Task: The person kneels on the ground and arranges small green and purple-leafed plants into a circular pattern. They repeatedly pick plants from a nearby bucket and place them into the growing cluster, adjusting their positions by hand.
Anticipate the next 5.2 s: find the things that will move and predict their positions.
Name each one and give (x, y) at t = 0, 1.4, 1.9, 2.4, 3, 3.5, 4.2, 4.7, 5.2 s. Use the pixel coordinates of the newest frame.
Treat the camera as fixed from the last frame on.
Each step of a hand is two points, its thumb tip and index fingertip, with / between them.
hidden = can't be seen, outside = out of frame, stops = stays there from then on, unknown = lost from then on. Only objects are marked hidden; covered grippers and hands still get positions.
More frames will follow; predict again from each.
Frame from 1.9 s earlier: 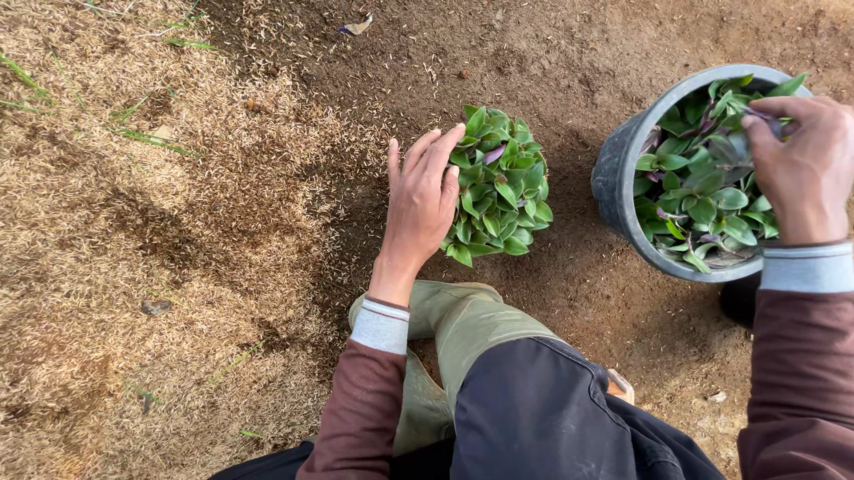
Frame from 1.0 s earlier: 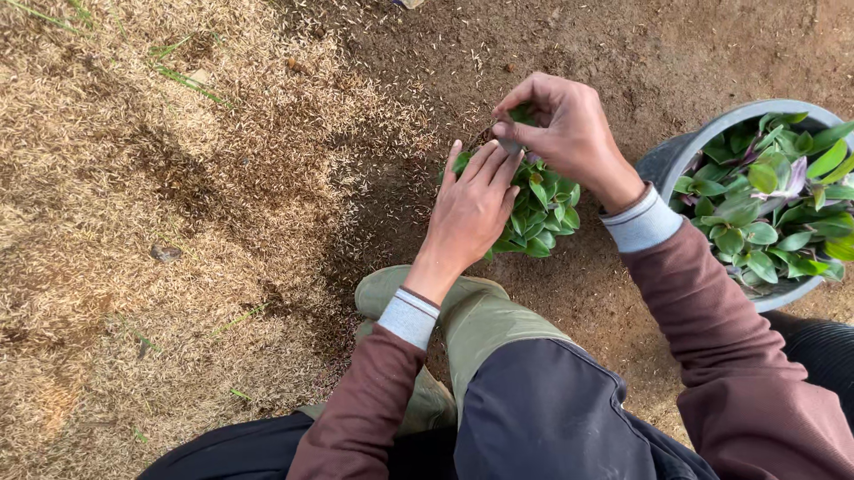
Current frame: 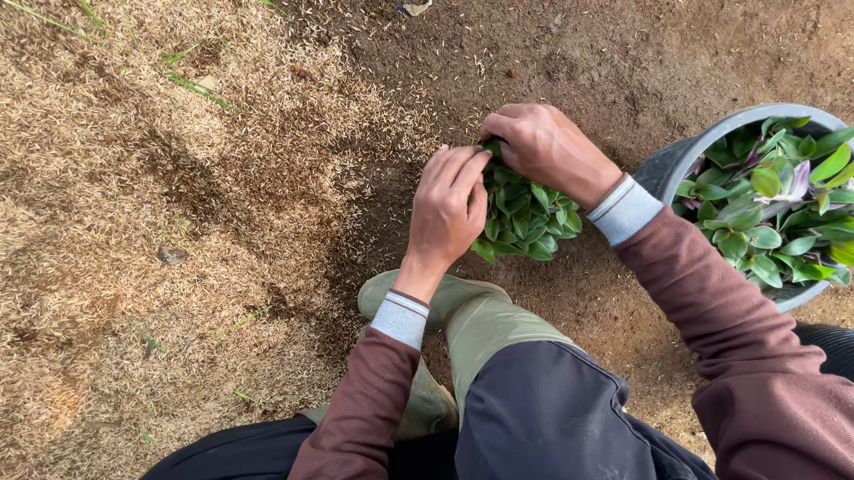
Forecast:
green and purple plant cutting: (494, 145) (505, 127) (506, 123) (506, 123) (506, 123) (506, 123) hidden hidden hidden
left hand: (479, 177)/(485, 149) (490, 156)/(488, 140) (516, 205)/(520, 158) (516, 188)/(520, 141) (481, 213)/(468, 191) (478, 209)/(478, 191) (482, 214)/(486, 170) (479, 210)/(481, 164) (497, 226)/(514, 195)
right hand: (502, 143)/(492, 133) (509, 149)/(509, 131) (514, 214)/(523, 167) (517, 210)/(520, 165) (499, 229)/(488, 205) (495, 218)/(486, 200) (496, 228)/(510, 181) (483, 231)/(499, 184) (610, 228)/(614, 217)

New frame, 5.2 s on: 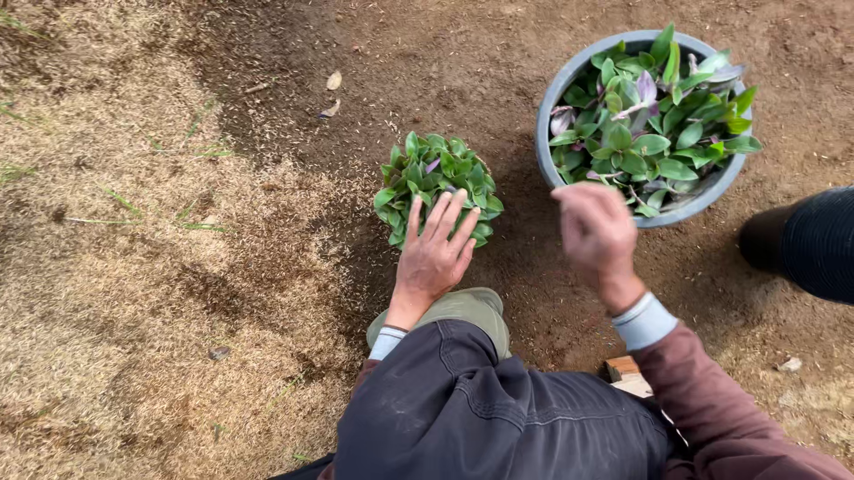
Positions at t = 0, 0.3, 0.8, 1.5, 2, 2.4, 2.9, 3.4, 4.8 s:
small pot of green plants: (438, 191) (438, 191) (438, 191) (447, 214) (462, 222) stops
bright green plant cutting: hidden hidden hidden hidden hidden hidden (682, 159) (643, 147) (511, 176)
left hand: (472, 239)/(473, 208) (372, 199)/(367, 182) (388, 237)/(391, 222) (351, 265)/(349, 249) (399, 201)/(403, 188) (451, 202)/(454, 181) (462, 216)/(471, 203) (456, 208)/(463, 191) (478, 210)/(469, 199)
right hand: (565, 199)/(560, 188) (606, 167)/(607, 156) (470, 228)/(471, 201) (491, 184)/(476, 182) (557, 218)/(550, 188) (665, 186)/(655, 156) (688, 165)/(696, 162) (638, 147)/(639, 137) (498, 178)/(493, 168)

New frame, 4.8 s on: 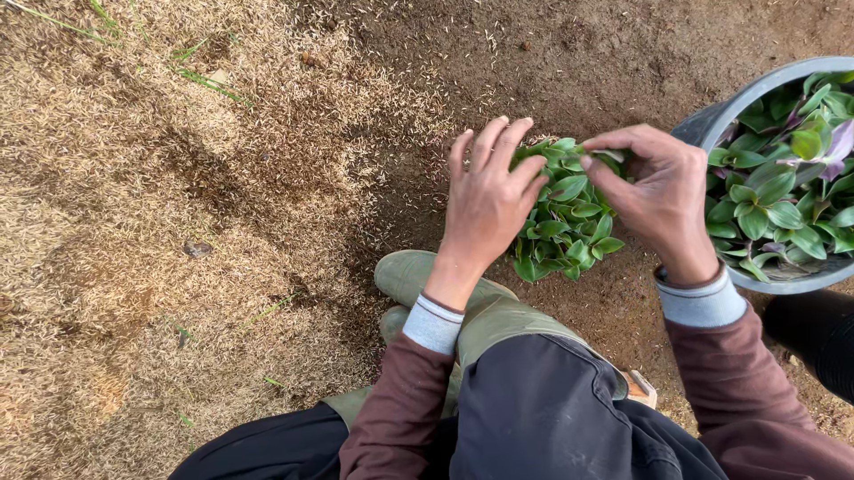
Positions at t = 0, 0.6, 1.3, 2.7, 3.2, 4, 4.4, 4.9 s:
bright green plant cutting: (604, 163) (591, 166) (563, 174) (565, 170) (562, 168) (564, 166) (553, 165) (554, 164)
left hand: (543, 183)/(539, 167) (539, 191)/(539, 186) (541, 214)/(545, 205) (538, 217)/(543, 213) (534, 217)/(539, 213) (533, 208)/(540, 195) (532, 211)/(542, 203) (534, 211)/(542, 179)
right hand: (588, 159)/(588, 145) (578, 174)/(589, 151) (561, 187)/(570, 161) (571, 186)/(588, 155) (564, 183)/(576, 151) (565, 186)/(581, 136) (559, 186)/(563, 134) (563, 188)/(564, 132)

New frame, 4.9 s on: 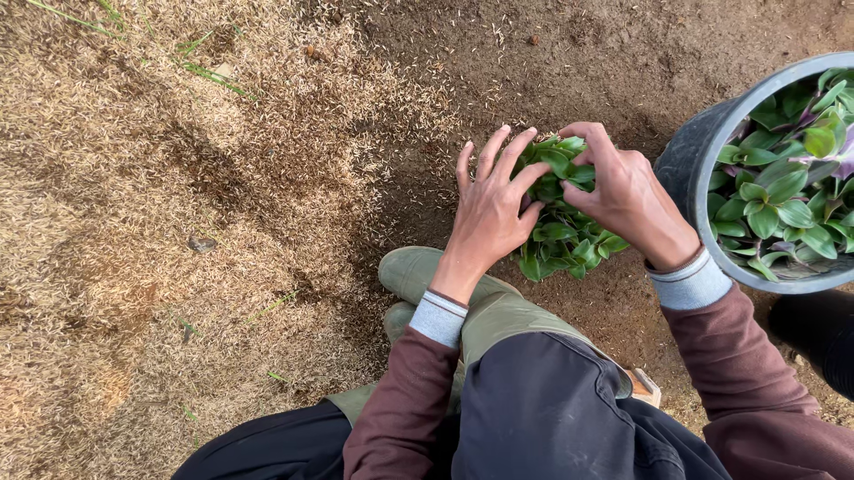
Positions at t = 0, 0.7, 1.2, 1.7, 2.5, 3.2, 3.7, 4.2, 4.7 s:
bright green plant cutting: (560, 161) (557, 162) (547, 159) (539, 158) (543, 162) hidden hidden hidden hidden
leafy cutting with purple underside: hidden hidden hidden hidden hidden hidden (817, 183) (594, 197) (566, 188)
left hand: (539, 208)/(548, 176) (536, 208)/(543, 198) (535, 207)/(538, 195) (535, 207)/(537, 194) (536, 195)/(538, 171) (529, 179)/(533, 161) (501, 151)/(512, 134) (568, 180)/(579, 157) (547, 164)/(549, 150)
right hand: (569, 186)/(571, 129) (563, 183)/(569, 128) (551, 177)/(557, 124) (543, 181)/(540, 120) (549, 188)/(535, 116) (766, 179)/(773, 162) (836, 153)/outside (608, 156)/(652, 131) (557, 173)/(567, 121)

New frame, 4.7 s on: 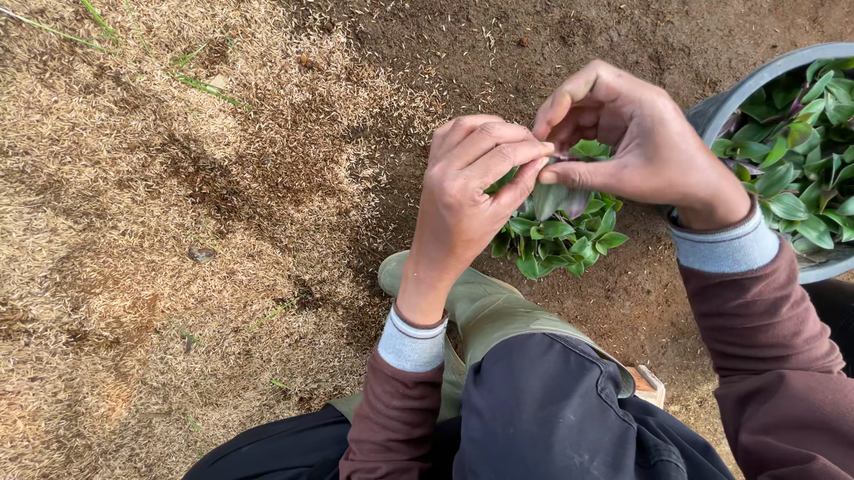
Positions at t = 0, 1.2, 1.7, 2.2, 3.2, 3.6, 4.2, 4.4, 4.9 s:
leafy cutting with purple underside: (560, 187) (584, 145) (597, 143) (556, 164) (546, 149) (550, 150) hidden hidden hidden
left hand: (541, 164)/(542, 150) (530, 149)/(528, 140) (551, 188)/(545, 162) (549, 193)/(546, 180) (540, 186)/(538, 153) (529, 178)/(526, 149) (476, 160)/(477, 134) (439, 138)/(443, 112) (444, 153)/(457, 130)
right hand: (551, 172)/(559, 120) (564, 146)/(571, 129) (577, 134)/(581, 120) (563, 154)/(545, 128) (553, 153)/(529, 113) (592, 156)/(585, 143) (743, 183)/(749, 173) (736, 165)/(739, 161) (789, 154)/(788, 134)

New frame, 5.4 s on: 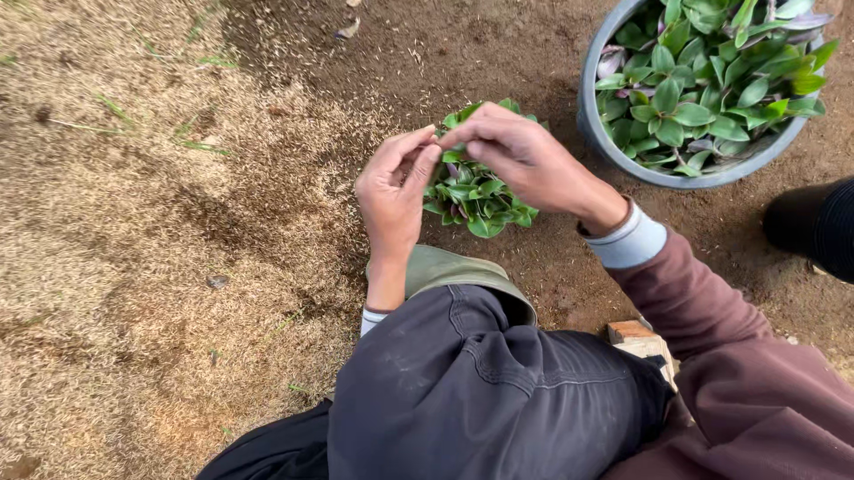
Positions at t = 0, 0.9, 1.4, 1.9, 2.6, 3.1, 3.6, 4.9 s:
small green plant cutting: (458, 144) (488, 126) (490, 131) (485, 126) (481, 122) (484, 122) hidden hidden
left hand: (433, 152)/(427, 127) (452, 133)/(451, 122) (472, 154)/(470, 140) (474, 157)/(473, 144) (476, 160)/(473, 130) (478, 176)/(461, 139) (497, 191)/(480, 145) (191, 358)/(159, 329)
right hand: (475, 149)/(452, 142) (474, 128)/(472, 118) (485, 128)/(477, 121) (480, 130)/(474, 115) (483, 127)/(482, 113) (486, 123)/(482, 109) (495, 173)/(487, 138) (474, 178)/(477, 154)

